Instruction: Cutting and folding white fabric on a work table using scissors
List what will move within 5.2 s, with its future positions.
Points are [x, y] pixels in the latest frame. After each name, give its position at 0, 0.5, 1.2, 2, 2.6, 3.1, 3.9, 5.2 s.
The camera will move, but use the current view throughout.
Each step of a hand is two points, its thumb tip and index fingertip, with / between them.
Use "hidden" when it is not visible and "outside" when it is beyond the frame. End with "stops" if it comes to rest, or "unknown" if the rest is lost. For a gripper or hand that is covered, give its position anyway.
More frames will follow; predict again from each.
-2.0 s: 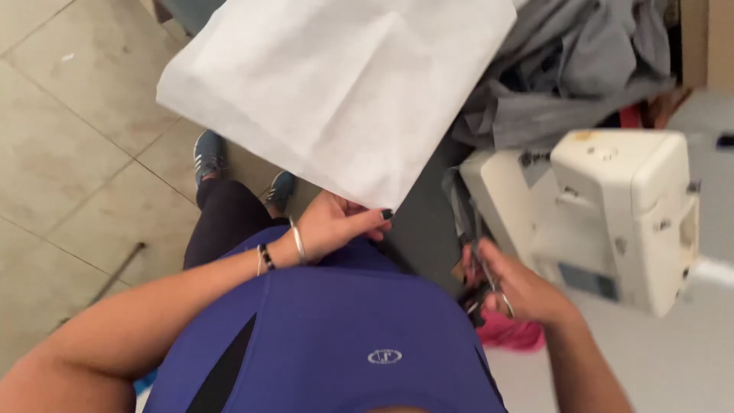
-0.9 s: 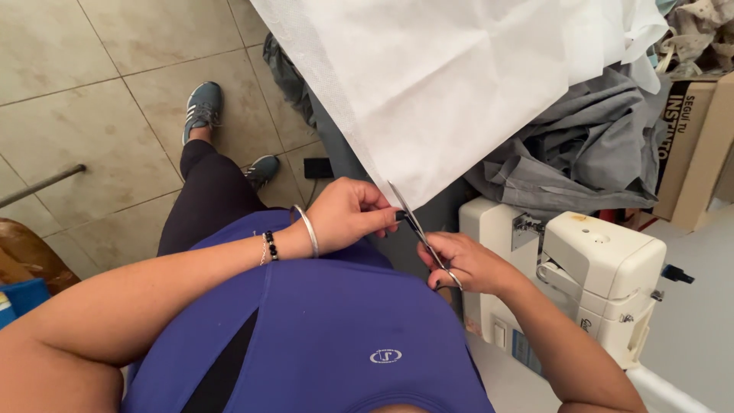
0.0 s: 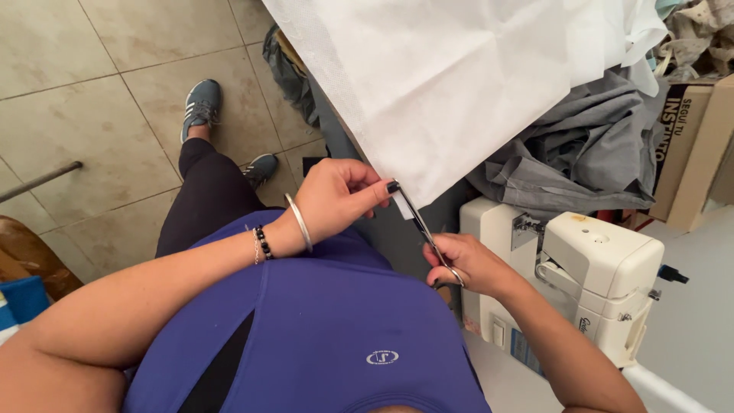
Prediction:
white fabric sheet: [427, 71] [427, 72] [426, 72] [428, 58] [424, 55] [428, 54] [430, 48] [440, 43]
metal scissors: [427, 235] [418, 217] [419, 213] [416, 201] [416, 203] [416, 186] [412, 168] [369, 105]
left hand: [391, 187]/[388, 197] [394, 193]/[391, 201] [385, 173]/[380, 181] [383, 169]/[378, 180] [369, 139]/[369, 153] [375, 153]/[373, 163] [367, 137]/[366, 146] [359, 117]/[358, 131]
right hand: [425, 283]/[437, 267] [420, 271]/[427, 247] [416, 263]/[432, 248] [417, 257]/[427, 238] [422, 267]/[430, 249] [418, 246]/[435, 228] [407, 229]/[437, 218] [359, 165]/[393, 162]

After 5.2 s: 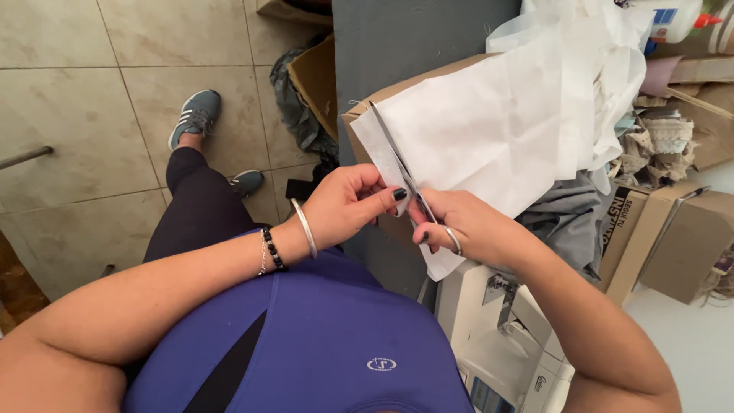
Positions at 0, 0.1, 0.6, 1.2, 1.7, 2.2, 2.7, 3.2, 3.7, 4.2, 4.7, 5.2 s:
white fabric sheet: [473, 143] [471, 141] [518, 140] [539, 154] [544, 169] [525, 167] [517, 160] [518, 158] [518, 157] [517, 154] [510, 144] [504, 146]
metal scissors: [409, 181] [408, 180] [410, 254] [447, 320] [413, 283] [427, 297] stops
narrow white fabric strip: [380, 158] [378, 157] [412, 249] [442, 294] [419, 276] stops
left hand: [403, 192]/[396, 201] [402, 192]/[395, 201] [430, 272]/[417, 273] [494, 236]/[549, 224] [493, 273]/[494, 251] [487, 228]/[521, 226] [473, 243]/[511, 233] [474, 250]/[507, 248] [491, 243]/[506, 234] [491, 246]/[508, 228] [489, 244]/[514, 227] [474, 236]/[512, 228]
right hand: [404, 237]/[423, 233] [403, 233]/[426, 232] [397, 307]/[414, 237] [426, 325]/[437, 326] [397, 308]/[411, 301] [468, 264]/[463, 262] [434, 268]/[427, 271] [425, 269]/[415, 272] [427, 269]/[407, 281] [420, 268]/[398, 280] [416, 265]/[393, 277] [527, 268]/[539, 239]

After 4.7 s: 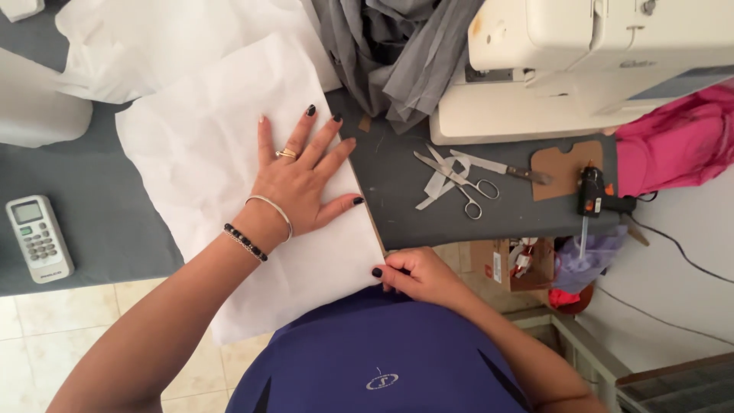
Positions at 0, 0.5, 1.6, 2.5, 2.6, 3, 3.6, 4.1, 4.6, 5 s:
white fabric sheet: [247, 184] [255, 186] [294, 194] [293, 186] [289, 181] [290, 175] [285, 176] [276, 173] [196, 34] [247, 189]
left hand: [359, 198]/[351, 141] [356, 200]/[355, 137] [185, 123]/[188, 112] [169, 124]/[136, 94] [165, 127]/[117, 92] [172, 117]/[130, 93] [162, 131]/[150, 104] [149, 119]/[134, 95] outside [161, 305]/[173, 294]
right hand: [377, 271]/[388, 291] [352, 234]/[334, 180] [286, 66]/[295, 69] [295, 64]/[294, 38] [301, 66]/[302, 36] [309, 61]/[320, 37] [302, 66]/[287, 62] [299, 59]/[306, 23] unknown

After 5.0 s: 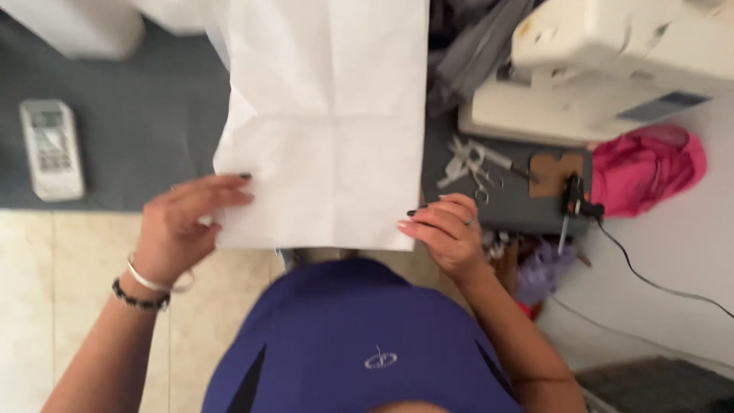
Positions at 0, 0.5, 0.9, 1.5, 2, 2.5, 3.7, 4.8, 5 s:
white fabric sheet: [325, 120] [316, 162] [330, 158] [331, 166] [324, 163] [327, 167] [327, 168] [326, 158] [325, 155]
metal scissors: [476, 170] [476, 170] [473, 172] [517, 247] [411, 295] [398, 291] [375, 281] [343, 278] [338, 274]
left hand: [225, 216]/[245, 204] [183, 230]/[163, 207] [339, 274]/[341, 259] [371, 274]/[373, 273] [372, 281]/[374, 283] [373, 284]/[375, 286] [343, 278]/[349, 278] [312, 266]/[320, 266] [314, 265]/[323, 265]
right hand: [408, 228]/[402, 228] [453, 225]/[450, 233] [488, 200]/[494, 170] [526, 283]/[512, 254] [451, 331]/[444, 300] [430, 331]/[432, 300] [408, 317]/[415, 286] [377, 318]/[393, 286] [368, 312]/[383, 280]

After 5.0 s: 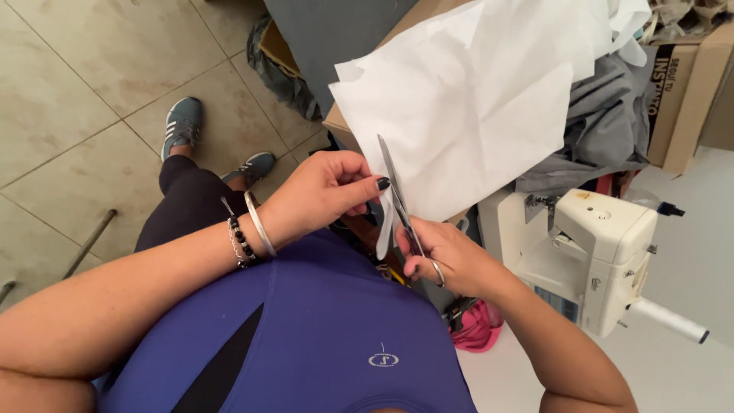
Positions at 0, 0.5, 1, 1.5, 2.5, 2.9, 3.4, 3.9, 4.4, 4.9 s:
white fabric sheet: [453, 115] [454, 113] [461, 112] [461, 116] [465, 115] [464, 121] [464, 121] [465, 131] [510, 155] [487, 99]
metal scissors: [405, 216] [403, 210] [398, 188] [396, 182] [380, 150] [478, 231] [452, 244] [459, 250] stops
long white fabric strip: hidden hidden hidden hidden [363, 130] [282, 153] [532, 307] [524, 257] stops
left hand: [382, 184]/[379, 191] [379, 182]/[375, 189] [374, 148]/[371, 158] [374, 146]/[370, 155] [356, 119]/[361, 129] [331, 164]/[335, 178] [546, 375]/[587, 363] [386, 173]/[461, 164] [474, 112]/[499, 108] outside
right hand: [400, 272]/[406, 255] [395, 270]/[413, 259] [400, 254]/[406, 238] [387, 240]/[406, 235] [369, 199]/[391, 203] [442, 278]/[457, 257] [454, 282]/[466, 272] [438, 237]/[445, 228] [532, 276]/[537, 241] [678, 116]/[685, 121]

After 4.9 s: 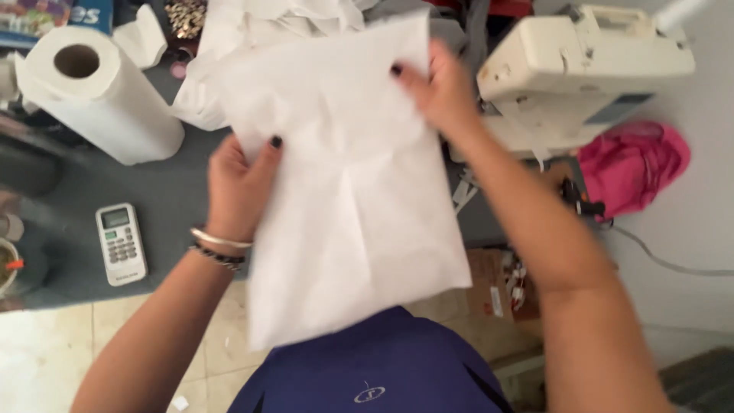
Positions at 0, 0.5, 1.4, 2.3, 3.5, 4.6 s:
white fabric sheet: [344, 178] [340, 191] [336, 188] [327, 176] [325, 166] [333, 174]
left hand: [277, 141]/[273, 139] [285, 169]/[272, 175] [279, 159]/[262, 174] [408, 183]/[405, 139] [412, 150]/[399, 112] [394, 140]/[401, 122]
right hand: [395, 65]/[406, 50] [378, 114]/[389, 92] [409, 168]/[418, 155] [419, 175]/[418, 160] [437, 224]/[450, 238] [410, 196]/[403, 169]

